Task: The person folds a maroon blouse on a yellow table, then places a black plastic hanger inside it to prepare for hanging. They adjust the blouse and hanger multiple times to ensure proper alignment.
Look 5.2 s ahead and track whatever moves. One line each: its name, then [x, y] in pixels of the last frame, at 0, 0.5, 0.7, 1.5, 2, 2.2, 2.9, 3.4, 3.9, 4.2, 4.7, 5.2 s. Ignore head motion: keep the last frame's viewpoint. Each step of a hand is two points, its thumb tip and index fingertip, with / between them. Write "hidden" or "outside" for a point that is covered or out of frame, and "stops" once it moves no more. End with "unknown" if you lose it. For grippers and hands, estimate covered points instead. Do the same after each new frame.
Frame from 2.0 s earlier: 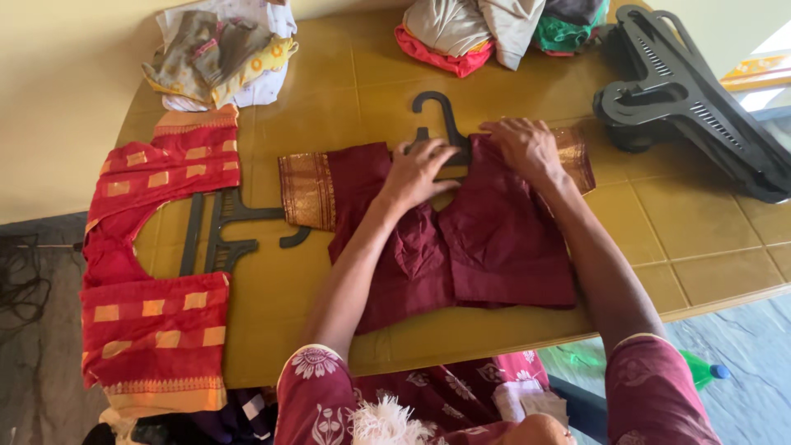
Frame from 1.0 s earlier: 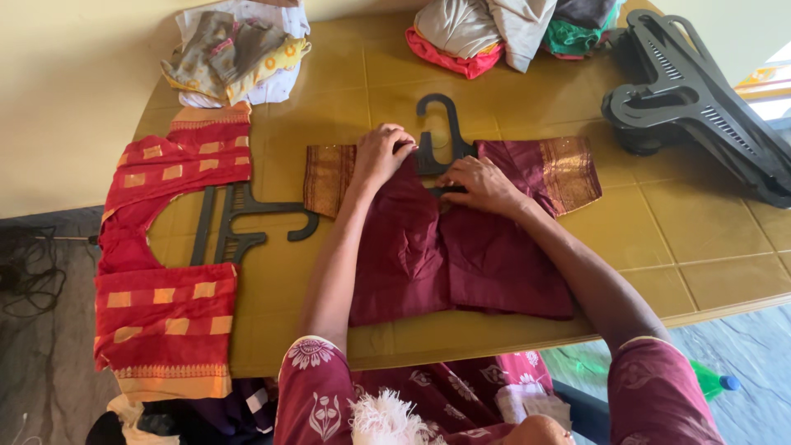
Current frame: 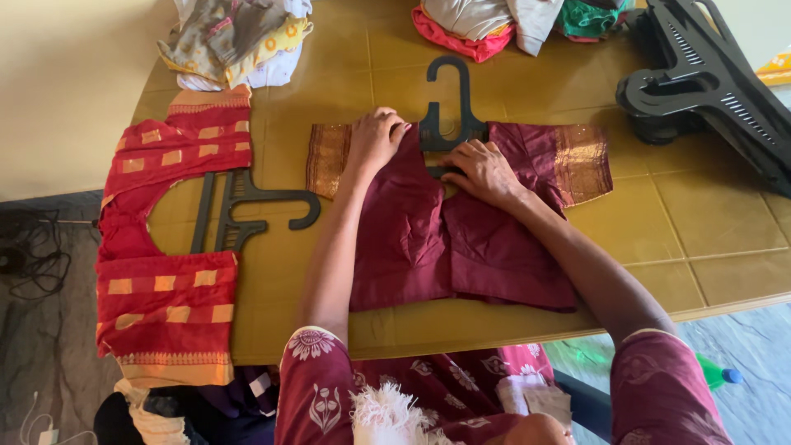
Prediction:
maroon blouse with gold cuffs: [446, 220] [448, 210] [429, 221] [426, 231] [423, 238] [425, 231] [436, 228] [444, 248] [450, 240] [449, 238] [458, 242] [455, 245]
black plastic hanger: [450, 140] [447, 139] [431, 143] [428, 166] [419, 171] [425, 164] [440, 152] [439, 173] [437, 168] [443, 172] [447, 162] [451, 169]
left hand: [405, 129]/[399, 125] [441, 241]/[439, 203] [418, 299]/[413, 253] [324, 291]/[323, 281] [328, 300]/[326, 290] [329, 300]/[327, 287] [332, 307]/[329, 298] [331, 305]/[329, 301] [398, 202]/[400, 194] [404, 151]/[393, 135] [416, 152]/[410, 140] [436, 209]/[426, 156]
right hand: [444, 179]/[444, 161] [436, 169]/[437, 155] [436, 175]/[427, 158] [529, 297]/[529, 285] [542, 298]/[539, 301] [542, 295]/[537, 298] [547, 296]/[540, 301] [550, 294]/[563, 311] [485, 190]/[482, 162] [467, 189]/[467, 137] [467, 171]/[477, 138] [502, 160]/[505, 146]

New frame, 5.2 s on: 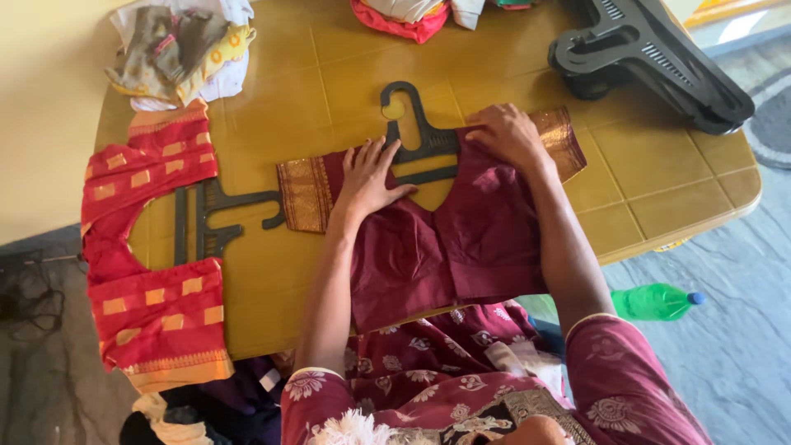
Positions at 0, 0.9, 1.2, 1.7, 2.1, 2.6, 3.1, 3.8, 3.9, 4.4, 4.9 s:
black plastic hanger: [423, 150] [435, 154] [439, 145] [433, 148] [425, 147] [425, 147] [421, 151] [418, 148] [418, 149] [430, 156] [428, 157]
left hand: [415, 190]/[397, 141] [435, 188]/[420, 138] [436, 180]/[418, 140] [391, 169]/[362, 125] [386, 170]/[364, 124] [414, 320]/[411, 277] [354, 278]/[337, 255] [345, 237]/[333, 210] [360, 206]/[349, 180] [402, 197]/[376, 138] [407, 194]/[383, 143]
right hand: [471, 134]/[471, 119] [453, 130]/[457, 126] [481, 108]/[480, 104] [434, 198]/[421, 175] [431, 183]/[423, 168] [427, 180]/[421, 166] [426, 182]/[419, 169] [422, 180]/[411, 169] [423, 181]/[409, 170] [480, 144]/[481, 121] [467, 163]/[466, 130]

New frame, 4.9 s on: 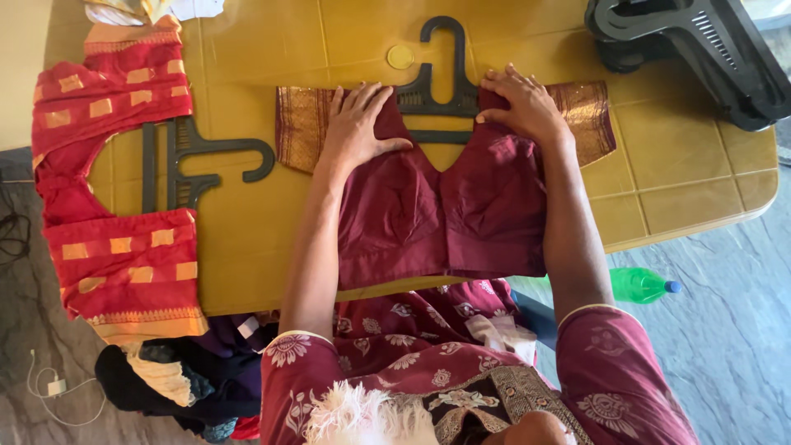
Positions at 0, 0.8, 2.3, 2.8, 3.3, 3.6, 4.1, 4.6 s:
left hand: [411, 150]/[388, 88] [411, 117]/[396, 85] [431, 143]/[428, 127] [433, 143]/[430, 121] [411, 149]/[396, 87] [421, 148]/[411, 90] [403, 114]/[392, 82] [409, 132]/[392, 93]
right hand: [480, 120]/[484, 80] [512, 113]/[514, 87] [496, 111]/[493, 103] [497, 96]/[495, 94] [498, 93]/[501, 82] [489, 99]/[491, 83] [486, 103]/[492, 80] [476, 126]/[487, 76]

